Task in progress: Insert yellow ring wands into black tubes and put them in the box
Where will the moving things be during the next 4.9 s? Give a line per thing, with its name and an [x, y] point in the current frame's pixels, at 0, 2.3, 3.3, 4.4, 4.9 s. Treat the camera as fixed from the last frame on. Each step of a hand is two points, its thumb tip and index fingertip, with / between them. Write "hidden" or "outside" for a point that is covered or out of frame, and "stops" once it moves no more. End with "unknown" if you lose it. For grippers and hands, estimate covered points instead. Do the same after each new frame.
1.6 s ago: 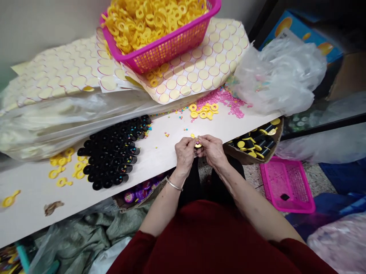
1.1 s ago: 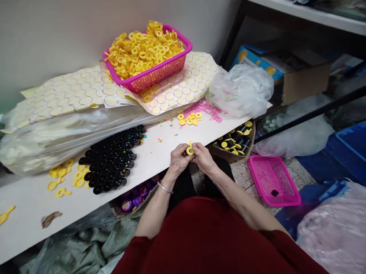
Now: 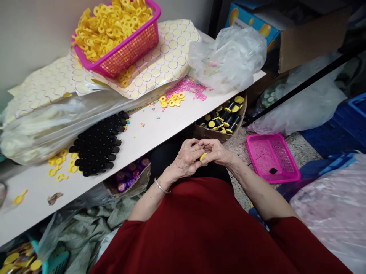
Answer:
left hand: [207, 161]/[207, 156] [118, 129]/[117, 131] [120, 129]/[123, 131] [167, 129]/[163, 124] [167, 128]/[166, 127]
right hand: [201, 161]/[196, 148] [233, 102]/[231, 102] [194, 99]/[194, 101] [180, 115]/[180, 117] [161, 123]/[162, 126]

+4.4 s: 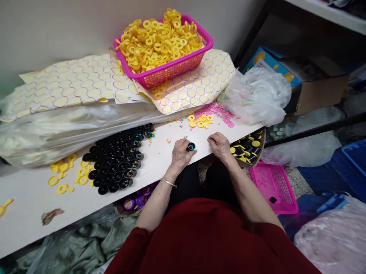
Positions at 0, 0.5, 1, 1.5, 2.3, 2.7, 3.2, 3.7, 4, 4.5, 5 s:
yellow ring wand: hidden hidden hidden hidden [199, 119] [202, 138] [200, 140] [193, 146] [195, 146] [194, 148] [192, 149]
left hand: [195, 150]/[191, 145] [195, 150]/[193, 148] [193, 150]/[193, 149] [192, 150]/[193, 149] [193, 150]/[192, 146] [194, 150]/[192, 146] [196, 150]/[193, 147] [192, 151]/[193, 147] [190, 143]/[194, 146] stops
right hand: [209, 139]/[207, 140] [193, 145]/[192, 147] [192, 145]/[191, 148] [191, 146]/[190, 150] [200, 124]/[200, 125] [204, 135]/[204, 137] [197, 142]/[199, 139] [192, 148]/[191, 146] [190, 147]/[190, 147] [191, 138]/[191, 145] [190, 138]/[192, 145]

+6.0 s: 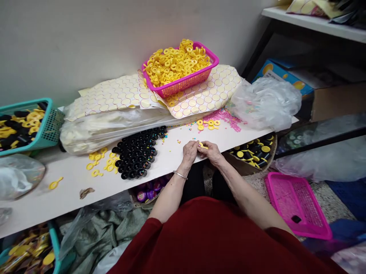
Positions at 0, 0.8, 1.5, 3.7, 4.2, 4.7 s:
black tube: [200, 148] [196, 147] [217, 170] hidden hidden hidden
yellow ring wand: [201, 145] [200, 145] [218, 169] hidden hidden hidden
left hand: [198, 141]/[200, 146] [202, 153]/[199, 141] [219, 169]/[218, 170] unknown
right hand: [197, 147]/[199, 146] [206, 152]/[207, 148] [218, 175]/[223, 167] [264, 135]/[270, 134] [266, 131]/[276, 132] [268, 134]/[269, 130]

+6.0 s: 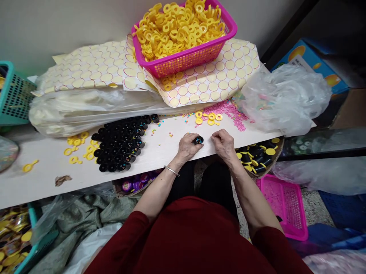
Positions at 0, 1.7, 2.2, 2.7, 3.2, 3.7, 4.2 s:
yellow ring wand: [199, 121] [199, 121] [199, 121] [199, 121] [196, 118] [193, 129] [193, 129]

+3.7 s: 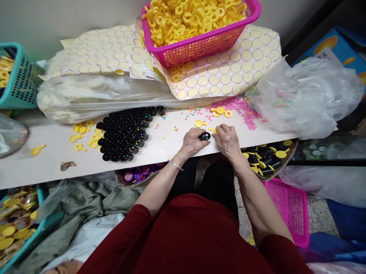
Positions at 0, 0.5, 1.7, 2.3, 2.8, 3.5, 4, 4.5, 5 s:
black tube: [205, 136] [203, 137] [205, 138] [203, 140] [204, 139] [205, 140] [204, 140] [201, 140] [227, 179]
yellow ring wand: [213, 130] [208, 133] [206, 137] [204, 138] [206, 136] [207, 137] [207, 136] [203, 137] [230, 178]
left hand: [207, 142]/[207, 135] [207, 140]/[207, 136] [207, 131]/[207, 135] [207, 131]/[205, 134] [208, 132]/[206, 134] [207, 130]/[206, 136] [199, 136]/[200, 133] [208, 145]/[205, 136] [233, 183]/[237, 173]
right hand: [213, 134]/[213, 131] [207, 135]/[207, 129] [208, 129]/[206, 131] [205, 133]/[205, 133] [203, 136]/[206, 132] [201, 136]/[205, 135] [200, 139]/[208, 138] [207, 147]/[205, 144] [237, 173]/[225, 167]

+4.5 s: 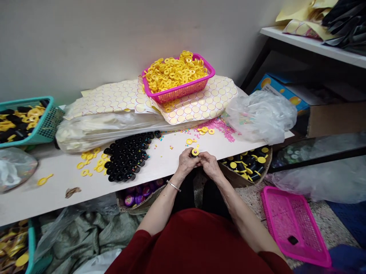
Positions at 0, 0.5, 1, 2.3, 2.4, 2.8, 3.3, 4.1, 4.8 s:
black tube: [194, 154] [218, 183] [229, 199] [231, 205] [230, 202] [227, 201] stops
yellow ring wand: [195, 151] [220, 181] [231, 197] [233, 203] [233, 201] [230, 201] [233, 204] [230, 202] [227, 199]
left hand: [200, 157]/[196, 150] [223, 185]/[225, 177] [237, 202]/[237, 194] [242, 217]/[238, 201] [243, 214]/[237, 200] [239, 210]/[232, 197] [237, 215]/[229, 198] [234, 208]/[230, 199] [233, 206]/[230, 194]
right hand: [200, 159]/[197, 156] [223, 174]/[215, 172] [233, 192]/[223, 185] [235, 198]/[231, 191] [236, 198]/[231, 191] [232, 197]/[230, 190] [226, 204]/[227, 198] [228, 200]/[225, 195] [240, 190]/[222, 190]

